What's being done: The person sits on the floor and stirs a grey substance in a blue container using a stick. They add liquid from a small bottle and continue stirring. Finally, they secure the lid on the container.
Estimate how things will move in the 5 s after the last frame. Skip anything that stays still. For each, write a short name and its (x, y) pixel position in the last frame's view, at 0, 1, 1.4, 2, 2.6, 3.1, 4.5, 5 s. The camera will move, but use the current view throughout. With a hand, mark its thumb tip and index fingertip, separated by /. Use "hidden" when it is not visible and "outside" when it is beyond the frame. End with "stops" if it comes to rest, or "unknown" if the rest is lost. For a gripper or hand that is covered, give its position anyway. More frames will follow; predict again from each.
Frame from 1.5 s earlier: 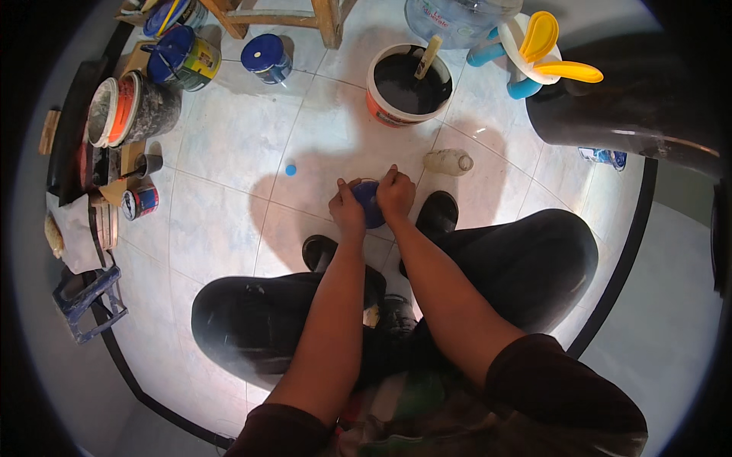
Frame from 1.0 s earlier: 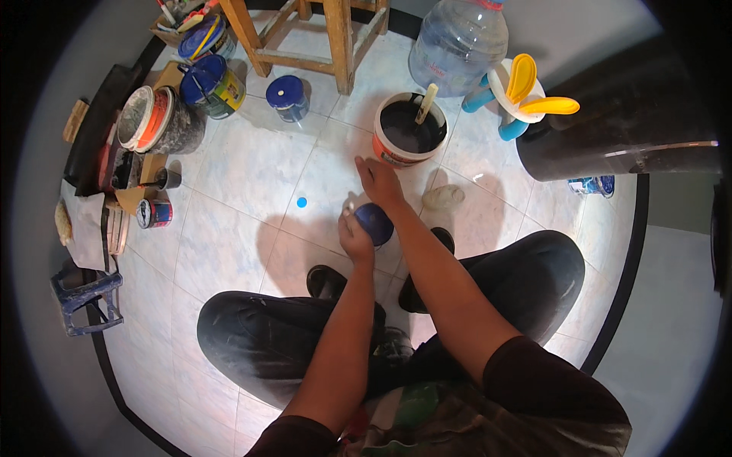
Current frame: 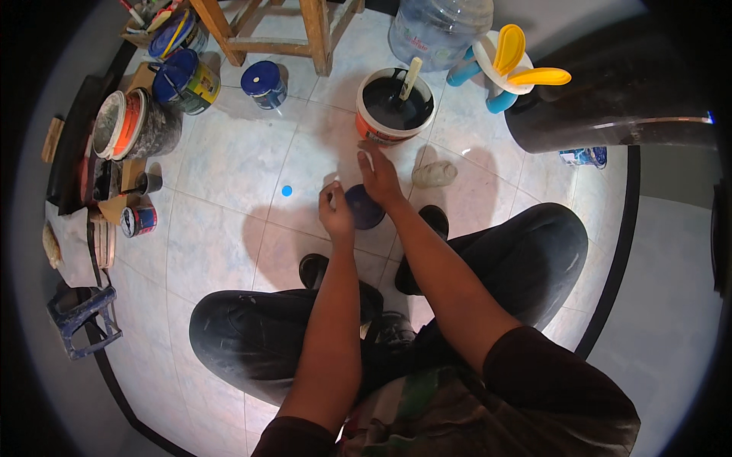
blue paint container: (365, 209) (365, 209) (364, 220) (367, 213) (367, 221) (371, 235) (362, 171) (400, 98)
round blue container lid: (364, 207) (367, 216) (364, 220) (367, 211) (367, 221) (370, 234) (359, 158) (403, 136)
left hand: (333, 185)/(336, 185) (332, 193)/(334, 194) (340, 195)/(347, 199) (362, 188)/(353, 194) (352, 195)/(349, 203) (343, 211)/(352, 217) (308, 148)/(323, 86) (312, 144)/(315, 9)
right hand: (358, 159)/(360, 146) (367, 182)/(366, 183) (386, 186)/(380, 196) (399, 201)/(384, 208) (388, 195)/(380, 202) (394, 206)/(383, 217) (405, 161)/(380, 74) (417, 179)/outside

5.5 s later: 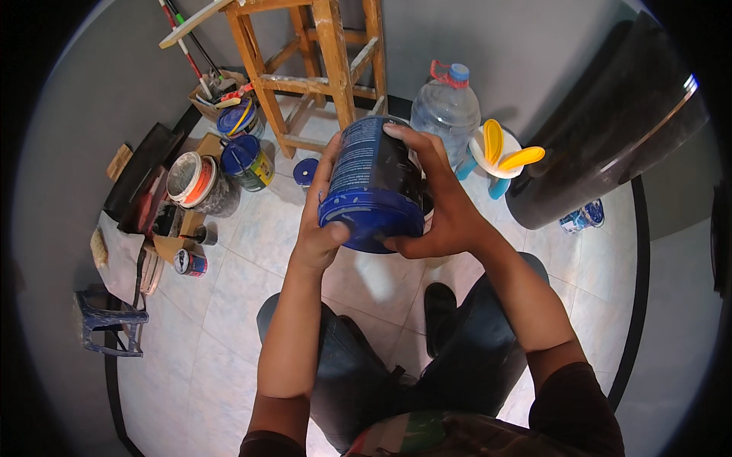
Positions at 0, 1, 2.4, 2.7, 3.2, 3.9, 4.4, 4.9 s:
blue paint container: (375, 174) (375, 172) (369, 214) (369, 207) (380, 218) stops
round blue container lid: (372, 221) (379, 252) (372, 220) (370, 211) (384, 230) (388, 227) (388, 252) (384, 221)
left hand: (338, 223)/(344, 137) (388, 274)/(295, 101) (368, 240)/(337, 169) (365, 229)/(340, 173) (381, 250)/(354, 188) (371, 231)/(352, 190) (376, 252)/(351, 190) (376, 254)/(354, 197)
right hand: (394, 240)/(392, 127) (405, 244)/(383, 125) (384, 244)/(384, 160) (383, 240)/(385, 163) (399, 253)/(398, 178) (392, 241)/(392, 185) (396, 262)/(397, 183) (399, 252)/(395, 186)

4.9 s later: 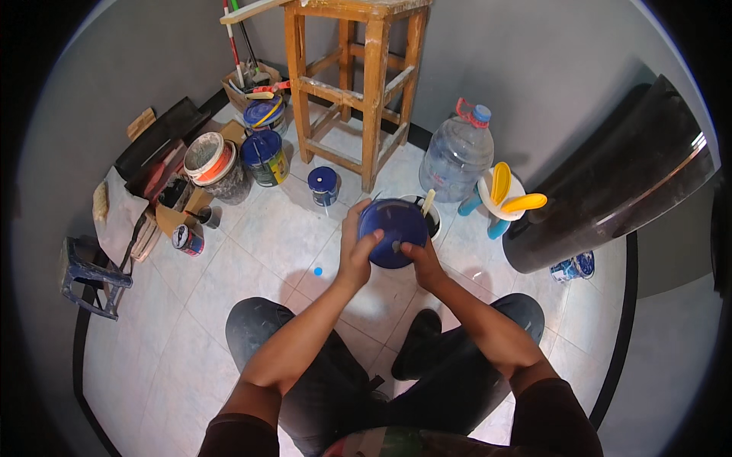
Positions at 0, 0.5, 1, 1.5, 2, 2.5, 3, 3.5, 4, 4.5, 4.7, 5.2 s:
blue paint container: (391, 230) (387, 232) (378, 237) (392, 223) (379, 230) (361, 229) (361, 217) (366, 229) (368, 224) (360, 223) (364, 223) (373, 224)
round blue container lid: (392, 234) (392, 270) (378, 240) (400, 234) (381, 234) (359, 233) (360, 217) (356, 267) (366, 223) (356, 230) (363, 222) (373, 218)
left hand: (382, 261)/(369, 208) (379, 248)/(366, 202) (359, 241)/(361, 214) (382, 230)/(366, 199) (359, 218)/(369, 211) (336, 213)/(352, 205) (330, 236)/(331, 210) (333, 232)/(339, 199) (336, 232)/(337, 206) (327, 224)/(340, 205) (337, 234)/(339, 210) (354, 215)/(357, 208)
right hand: (402, 264)/(407, 206) (400, 261)/(409, 203) (390, 250)/(398, 201) (405, 241)/(398, 217) (398, 230)/(396, 212) (377, 226)/(388, 196) (361, 254)/(390, 195) (367, 264)/(396, 199) (366, 249)/(390, 203) (364, 237)/(384, 197) (369, 239)/(386, 198) (390, 220)/(388, 212)

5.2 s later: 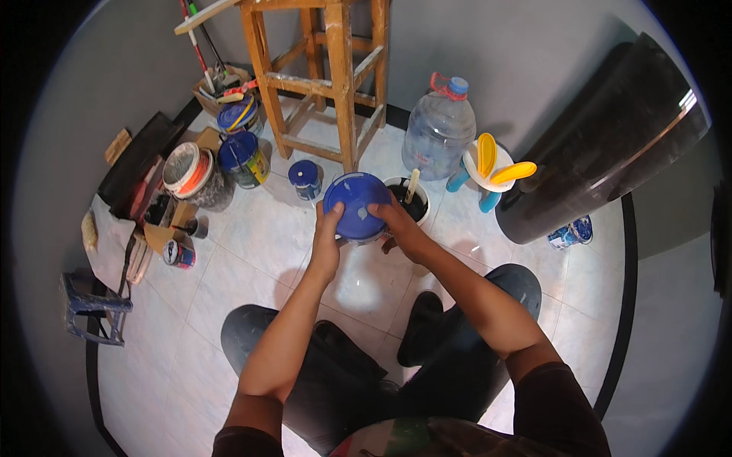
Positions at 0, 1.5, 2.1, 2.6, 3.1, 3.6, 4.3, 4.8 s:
blue paint container: (358, 213) (349, 200) (380, 217) (365, 211) (370, 271) (368, 297) (381, 293) (382, 290)
round blue container lid: (357, 206) (347, 175) (384, 164) (365, 179) (370, 261) (369, 292) (381, 290) (381, 288)
left hand: (336, 205)/(340, 197) (385, 222)/(312, 180) (407, 248)/(369, 169) (403, 234)/(327, 175) (385, 279)/(348, 253) (376, 309)/(352, 283) (389, 299)/(372, 270) (392, 292)/(372, 271)
right hand: (374, 206)/(372, 197) (331, 229)/(389, 126) (394, 222)/(407, 104) (411, 158)/(392, 165) (371, 256)/(382, 248) (371, 289)/(381, 277) (380, 285)/(387, 278) (378, 287)/(384, 276)

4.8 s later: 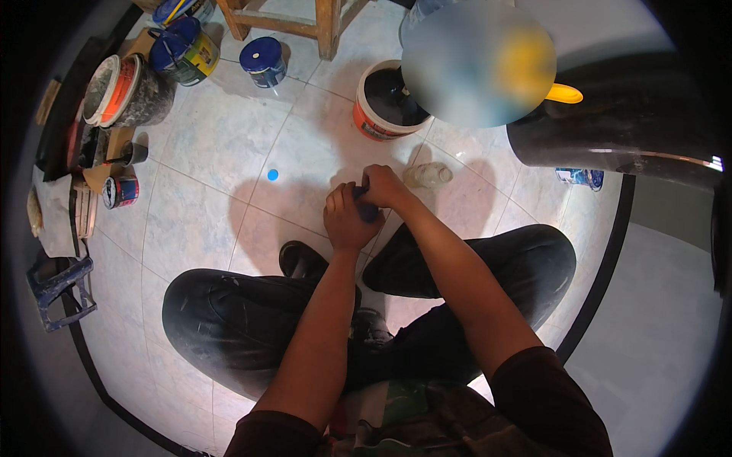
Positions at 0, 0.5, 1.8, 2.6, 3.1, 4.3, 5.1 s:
left hand: (378, 211)/(352, 183) (377, 212)/(353, 184) (379, 212)/(355, 184) (378, 198)/(346, 185) (384, 211)/(359, 184) (381, 212)/(365, 188) (385, 212)/(368, 185)
right hand: (359, 201)/(367, 186) (359, 205)/(367, 187) (363, 208)/(368, 189) (368, 196)/(380, 185) (367, 201)/(379, 189) (370, 207)/(378, 191) (368, 202)/(386, 175)

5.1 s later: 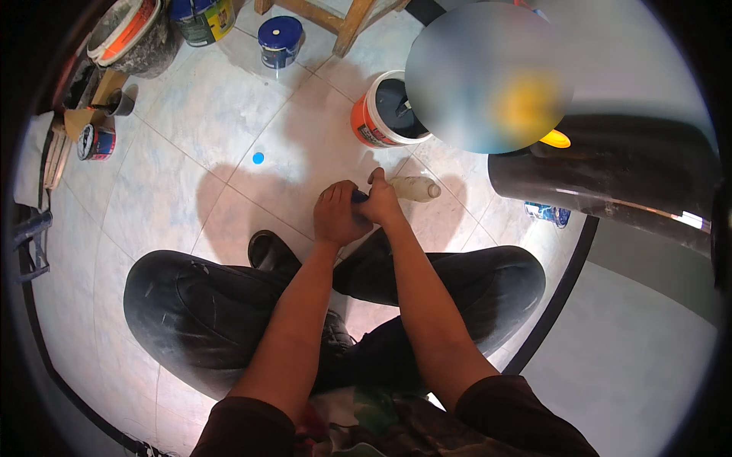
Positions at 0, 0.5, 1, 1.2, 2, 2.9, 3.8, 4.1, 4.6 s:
blue paint container: (358, 207) (353, 206) (341, 204) (344, 205) (346, 207) (342, 207) (330, 199) stops
round blue container lid: (356, 200) (351, 202) (342, 200) (345, 201) (346, 204) (346, 204) (324, 199) (310, 185) (323, 177)
left hand: (366, 216)/(356, 187) (365, 210)/(346, 180) (357, 213)/(338, 173) (362, 214)/(347, 177) (357, 216)/(349, 183) (356, 219)/(346, 180) (335, 199)/(329, 173) (313, 172)/(314, 156) (302, 158)/(340, 140)
right hand: (350, 203)/(372, 180) (365, 203)/(367, 203) (341, 200)/(356, 195) (341, 203)/(360, 197) (343, 208)/(366, 201) (332, 212)/(349, 196) (321, 222)/(353, 191) stops

